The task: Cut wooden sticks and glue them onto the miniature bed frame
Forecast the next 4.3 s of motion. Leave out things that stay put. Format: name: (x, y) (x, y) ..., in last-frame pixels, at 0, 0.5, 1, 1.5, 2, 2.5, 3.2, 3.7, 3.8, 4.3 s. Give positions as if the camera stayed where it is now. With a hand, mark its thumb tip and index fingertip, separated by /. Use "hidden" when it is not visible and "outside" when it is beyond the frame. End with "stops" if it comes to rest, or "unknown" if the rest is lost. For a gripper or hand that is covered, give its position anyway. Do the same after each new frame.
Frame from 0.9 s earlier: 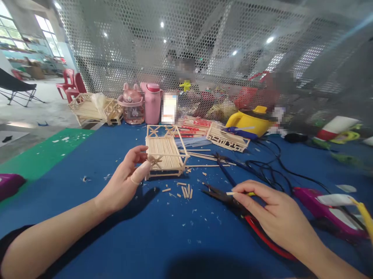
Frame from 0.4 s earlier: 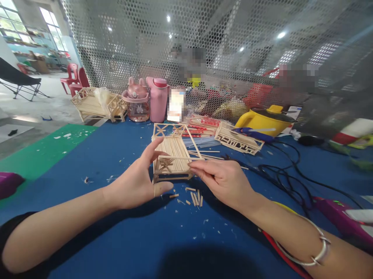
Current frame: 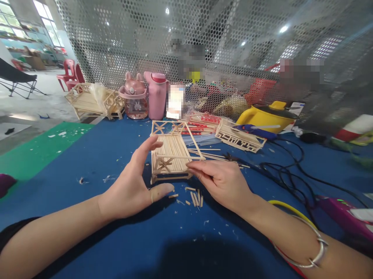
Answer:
short wooden stick: (187, 166) (190, 175) (196, 193) (187, 178) (186, 170) stops
cutters with red and yellow handles: (283, 229) (283, 229) (290, 233) (290, 218) (314, 230) stops
left hand: (169, 183)/(156, 136) (188, 183)/(189, 175) (192, 195)/(191, 194) (186, 179)/(181, 178) (185, 172)/(178, 172) (187, 172)/(181, 173) (185, 173)/(178, 176) (181, 174)/(177, 171) (184, 172)/(181, 170) (184, 172)/(181, 171)
right hand: (192, 171)/(185, 167) (197, 173)/(189, 173) (279, 233)/(261, 207) (277, 204)/(259, 192) (208, 172)/(197, 161) (199, 177)/(190, 168) (190, 168)/(188, 167) (190, 166)/(187, 168) (190, 166)/(187, 168) (193, 167)/(188, 167)

